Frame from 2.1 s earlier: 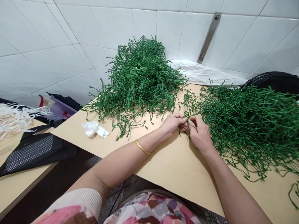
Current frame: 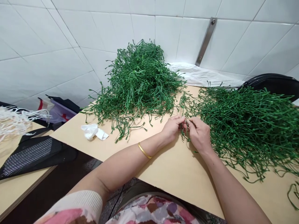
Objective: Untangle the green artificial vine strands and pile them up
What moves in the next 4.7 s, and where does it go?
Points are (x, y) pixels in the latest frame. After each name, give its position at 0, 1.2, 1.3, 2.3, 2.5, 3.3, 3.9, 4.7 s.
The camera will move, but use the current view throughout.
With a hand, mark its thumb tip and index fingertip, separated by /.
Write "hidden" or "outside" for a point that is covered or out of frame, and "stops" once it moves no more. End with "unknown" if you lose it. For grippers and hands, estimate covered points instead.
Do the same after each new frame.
left hand: (187, 117)/(185, 122) (186, 115)/(188, 116) (186, 115)/(188, 117) (186, 114)/(187, 115) (186, 116)/(185, 115) (187, 118)/(186, 117) stops
right hand: (189, 121)/(185, 125) (189, 120)/(187, 125) (190, 120)/(188, 124) (193, 119)/(193, 126) (196, 118)/(198, 125) (186, 123)/(187, 120) (187, 123)/(186, 125) (186, 123)/(185, 128)

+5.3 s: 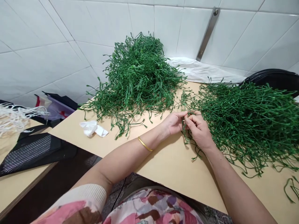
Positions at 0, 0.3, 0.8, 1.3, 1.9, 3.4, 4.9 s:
green artificial vine strand: (185, 125) (189, 122) (182, 126) (180, 126) (175, 118) (186, 120) (185, 120)
left hand: (188, 114)/(189, 114) (188, 114)/(190, 113) (189, 119)/(186, 119) (184, 111)/(184, 114) (179, 107)/(174, 108) (191, 110)/(186, 122) (180, 116)/(178, 112)
right hand: (187, 119)/(187, 128) (183, 118)/(185, 117) (185, 123)/(185, 130) (204, 117)/(202, 117) (179, 136)/(177, 126) (190, 124)/(183, 116) (199, 118)/(191, 123)

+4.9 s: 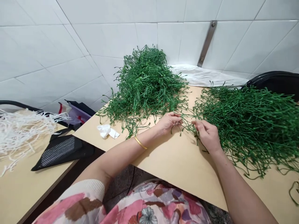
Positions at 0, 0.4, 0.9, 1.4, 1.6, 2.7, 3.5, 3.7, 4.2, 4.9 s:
green artificial vine strand: (186, 123) (182, 123) (184, 125) (181, 127) (183, 126) (183, 128) (182, 130) (181, 123) (178, 129) (181, 127)
left hand: (182, 119)/(180, 115) (183, 121)/(182, 118) (184, 122)/(183, 122) (183, 121)/(180, 121) (183, 121)/(181, 122) (185, 125)/(184, 124) (187, 125)/(180, 127) (183, 115)/(179, 120) (183, 122)/(181, 122) (183, 119)/(183, 120)
right hand: (198, 121)/(192, 125) (188, 127)/(184, 122) (187, 128)/(187, 123) (187, 127)/(184, 127) (189, 126)/(187, 127) (184, 125)/(185, 127) (188, 129)/(193, 133) (191, 128)/(196, 135) (183, 127)/(182, 125) (185, 124)/(182, 127)

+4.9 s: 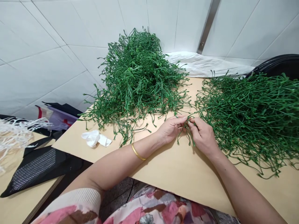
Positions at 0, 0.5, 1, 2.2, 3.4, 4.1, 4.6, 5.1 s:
green artificial vine strand: (186, 128) (182, 132) (181, 132) (179, 129) (182, 129) (179, 130) (177, 137) (181, 129)
left hand: (189, 118)/(188, 119) (191, 117)/(192, 122) (184, 120)/(184, 122) (183, 115)/(185, 118) (185, 116)/(189, 118) (183, 117)/(184, 120) (183, 114)/(183, 117) (180, 114)/(184, 116)
right hand: (190, 124)/(186, 126) (186, 127)/(183, 130) (184, 129)/(187, 136) (179, 131)/(177, 125) unknown

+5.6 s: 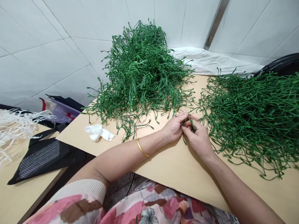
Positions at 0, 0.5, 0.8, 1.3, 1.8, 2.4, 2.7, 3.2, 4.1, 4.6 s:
green artificial vine strand: (188, 126) (189, 122) (183, 130) (191, 117) (197, 124) (189, 124) (187, 124) (180, 125) (185, 132) (185, 135)
left hand: (189, 113)/(192, 116) (190, 114)/(188, 116) (185, 113)/(184, 115) (199, 120)/(196, 122) (198, 125)/(197, 125) (186, 112)/(185, 115) (187, 112)/(186, 111) (183, 96)/(184, 101) (190, 108)/(185, 112) (191, 111)/(184, 113)
right hand: (184, 127)/(185, 129) (186, 123)/(182, 125) (178, 139)/(180, 146) (213, 124)/(215, 114) (204, 122)/(201, 122) (199, 129)/(197, 130) (196, 130)/(193, 132) (197, 132)/(193, 118) (201, 127)/(201, 123) (211, 113)/(214, 107)

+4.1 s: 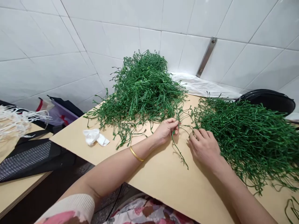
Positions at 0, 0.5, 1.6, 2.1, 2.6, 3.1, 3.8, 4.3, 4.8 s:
green artificial vine strand: (176, 143) (176, 146) (173, 155) (171, 155) (175, 155) (176, 152) (174, 157) (174, 142) (177, 158)
left hand: (181, 122)/(177, 125) (182, 125)/(176, 125) (187, 132)/(179, 132) (186, 130)/(178, 131) (185, 131)/(179, 133) (186, 127)/(179, 130) (188, 130)/(182, 133) (184, 124)/(179, 128) (187, 131)/(181, 133)
right hand: (190, 140)/(190, 136) (200, 128)/(203, 123) (187, 137)/(185, 136) (187, 137)/(186, 131) (183, 140)/(182, 145) (209, 139)/(212, 143) (186, 136)/(184, 139) (175, 155)/(178, 163) (204, 134)/(202, 131)

